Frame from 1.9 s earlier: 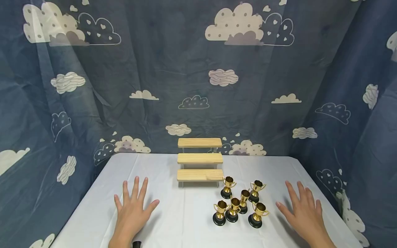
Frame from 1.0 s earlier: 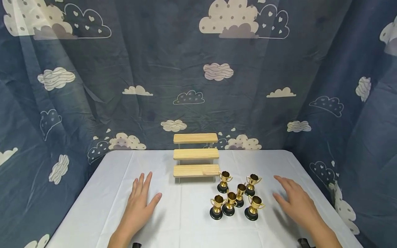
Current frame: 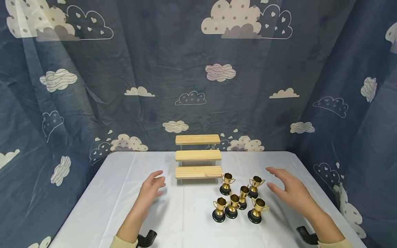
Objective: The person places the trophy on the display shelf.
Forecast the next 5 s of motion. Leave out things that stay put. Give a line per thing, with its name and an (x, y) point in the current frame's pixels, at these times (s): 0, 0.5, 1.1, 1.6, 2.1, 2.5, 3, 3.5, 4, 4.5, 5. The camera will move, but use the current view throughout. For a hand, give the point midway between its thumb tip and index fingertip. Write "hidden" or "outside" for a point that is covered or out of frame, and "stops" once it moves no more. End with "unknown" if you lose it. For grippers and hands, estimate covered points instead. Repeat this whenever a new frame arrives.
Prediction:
small gold trophy with black base: (254, 187) (254, 187) (254, 187) (254, 187) (255, 186) (254, 186) (255, 186) (255, 185) (255, 181) (255, 177) (252, 170)
left hand: (170, 173) (178, 172) (184, 174) stops
right hand: (271, 174) (264, 173) (260, 175) (258, 176) (259, 177) (259, 178) (259, 178) (259, 176) (259, 173) (259, 168) (257, 162)

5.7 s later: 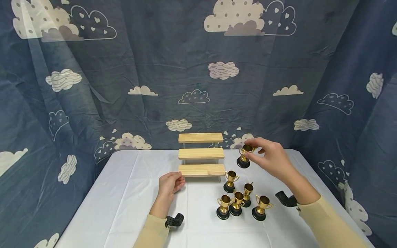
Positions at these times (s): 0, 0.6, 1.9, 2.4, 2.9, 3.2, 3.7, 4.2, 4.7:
small gold trophy with black base: (246, 156) (233, 146) (212, 128) (204, 130) (202, 129) stops
right hand: (250, 149) (237, 139) (214, 121) (207, 122) stops

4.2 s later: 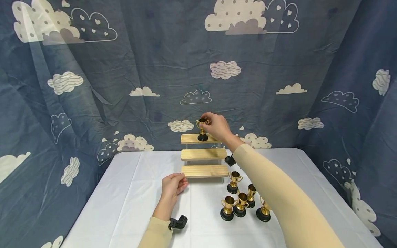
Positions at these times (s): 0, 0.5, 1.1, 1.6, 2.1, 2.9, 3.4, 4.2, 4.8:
right hand: (206, 122) (206, 122) (209, 121) (215, 120) (221, 127) (230, 150) (238, 159) (255, 170) (267, 182)

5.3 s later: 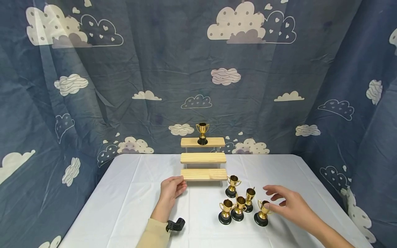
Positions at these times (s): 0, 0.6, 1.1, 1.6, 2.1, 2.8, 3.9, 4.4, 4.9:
small gold trophy with black base: (263, 214) (263, 213) (264, 214) (266, 209) (268, 205) (264, 189) (239, 163) (223, 153) (210, 145)
right hand: (267, 194) (267, 201) (267, 204) (269, 199) (272, 194) (268, 182) (247, 157) (231, 147) (216, 138)

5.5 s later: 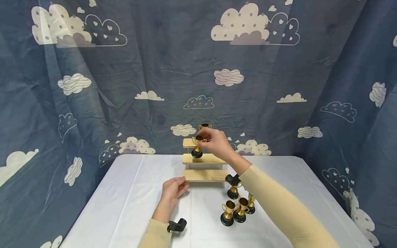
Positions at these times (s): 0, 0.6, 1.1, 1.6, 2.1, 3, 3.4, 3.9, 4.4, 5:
right hand: (202, 139) (195, 143) (196, 143) (196, 143) (201, 139) (232, 154) (242, 166) (251, 182) (254, 189) (256, 193)

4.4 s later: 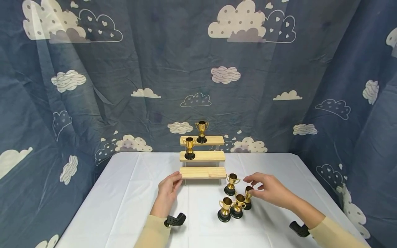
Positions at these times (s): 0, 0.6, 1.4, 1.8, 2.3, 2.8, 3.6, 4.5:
small gold trophy with black base: (248, 198) (248, 198) (248, 198) (249, 200) (249, 201) (248, 201) (252, 199) (254, 191)
right hand: (251, 185) (253, 189) (252, 190) (252, 192) (252, 192) (252, 192) (256, 190) (259, 183)

